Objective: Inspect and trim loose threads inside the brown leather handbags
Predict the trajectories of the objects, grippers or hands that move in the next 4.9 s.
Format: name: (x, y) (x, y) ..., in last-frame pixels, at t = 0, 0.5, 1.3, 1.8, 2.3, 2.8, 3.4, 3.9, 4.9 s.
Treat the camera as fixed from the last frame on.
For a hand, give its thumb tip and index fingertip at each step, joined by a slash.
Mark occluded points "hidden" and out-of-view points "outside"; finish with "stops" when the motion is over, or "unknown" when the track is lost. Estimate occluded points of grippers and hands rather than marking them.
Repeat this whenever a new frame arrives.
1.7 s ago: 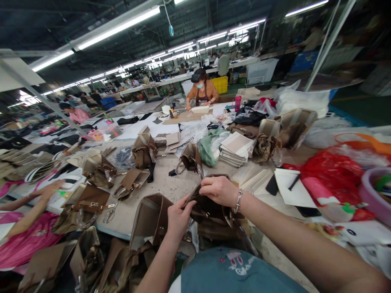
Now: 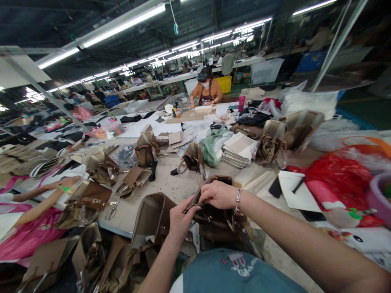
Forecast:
left hand: (198, 207)/(196, 196) (195, 202)/(195, 197) (193, 200)/(193, 197) (193, 200)/(194, 198) (193, 199)/(193, 198) (193, 199)/(194, 201) (197, 205)/(193, 189) (200, 187)/(202, 190) (208, 190)/(209, 178)
right hand: (205, 202)/(200, 205) (204, 198)/(199, 200) (210, 193)/(207, 192) (209, 190)/(212, 191) (207, 186)/(213, 188) (206, 184)/(213, 187) (205, 183)/(210, 183) (211, 186)/(209, 173) (214, 179)/(214, 175)

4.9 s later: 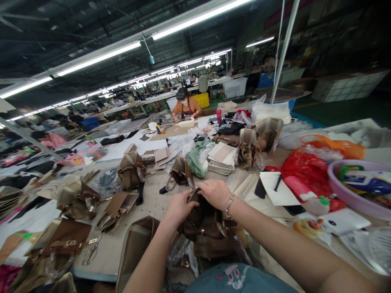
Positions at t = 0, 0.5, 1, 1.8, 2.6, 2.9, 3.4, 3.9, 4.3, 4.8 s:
brown leather handbag: (209, 227) (209, 227) (210, 226) (209, 224) (209, 225) (210, 227) (202, 227) (193, 228) (206, 233) (202, 226)
left hand: (196, 204)/(195, 192) (196, 199)/(197, 197) (196, 198)/(197, 201) (197, 191)/(197, 193) (199, 188)/(196, 192) (192, 186)/(188, 192) unknown
right hand: (199, 192)/(199, 188) (205, 197)/(207, 200) (204, 190)/(204, 188) (206, 196)/(200, 184) (222, 224)/(222, 197) (225, 219)/(221, 206) unknown

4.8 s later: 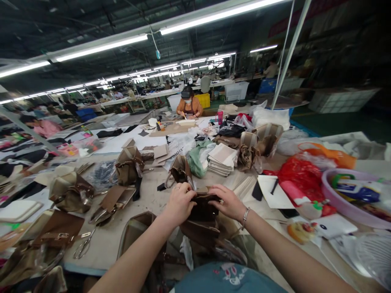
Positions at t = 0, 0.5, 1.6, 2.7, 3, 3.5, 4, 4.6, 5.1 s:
left hand: (195, 203)/(195, 198) (195, 206)/(197, 206) (201, 206)/(201, 208) (200, 198)/(198, 200) (200, 198)/(198, 200) (200, 198)/(198, 201) (200, 198)/(198, 201) (193, 197)/(191, 199) (193, 195)/(190, 198)
right hand: (212, 201)/(208, 196) (215, 201)/(207, 200) (213, 207)/(207, 205) (209, 200)/(207, 201) (211, 205)/(207, 197) (210, 203)/(208, 195) (205, 197)/(204, 200) (206, 197)/(208, 202) (205, 198)/(206, 200)

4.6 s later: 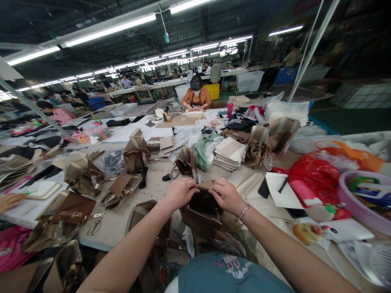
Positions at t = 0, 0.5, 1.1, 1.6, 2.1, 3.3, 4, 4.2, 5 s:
brown leather handbag: (208, 221) (207, 221) (207, 221) (209, 221) (205, 216) (204, 220) (204, 217) (203, 218) (201, 215)
left hand: (198, 190)/(196, 191) (197, 187)/(194, 190) (197, 188)/(193, 191) (196, 189)/(195, 191) (187, 195)/(191, 186) (192, 194)/(189, 194) (188, 187)/(186, 190) (188, 187)/(186, 190) (189, 192)/(186, 185)
right hand: (211, 190)/(212, 196) (210, 192)/(210, 193) (204, 191)/(210, 195) (201, 191)/(206, 192) (204, 193)/(210, 195) (207, 192)/(214, 195) (206, 193)/(209, 190) (201, 190)/(204, 187) (194, 187)/(200, 189)

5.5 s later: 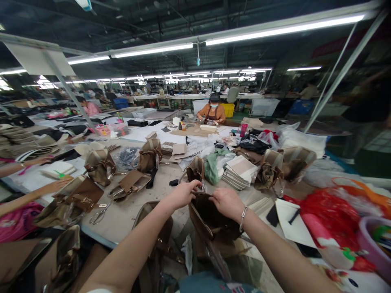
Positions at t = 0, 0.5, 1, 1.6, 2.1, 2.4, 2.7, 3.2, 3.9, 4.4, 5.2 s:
brown leather handbag: (213, 225) (216, 226) (216, 227) (215, 223) (216, 218) (214, 221) (219, 225) stops
left hand: (193, 197)/(201, 187) (204, 198)/(203, 196) (202, 196)/(203, 197) (202, 193)/(202, 195) unknown
right hand: (211, 198)/(215, 200) (212, 197)/(217, 200) (212, 195)/(217, 200) (208, 194)/(210, 194) (210, 192)/(212, 194) (210, 194)/(213, 196) (214, 193)/(217, 196) (214, 192)/(217, 196) (214, 193)/(218, 196) (212, 200)/(211, 189) (213, 190)/(214, 191)

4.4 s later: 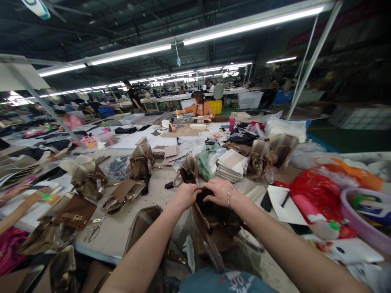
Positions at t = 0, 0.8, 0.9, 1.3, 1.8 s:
left hand: (200, 190)/(202, 191) (197, 187)/(199, 188) (197, 187)/(199, 188) (197, 191)/(196, 190) (199, 192)/(197, 184)
right hand: (204, 197)/(203, 186) (204, 187)/(206, 188) (204, 187)/(204, 187) (203, 187)/(205, 188) (207, 187)/(209, 187)

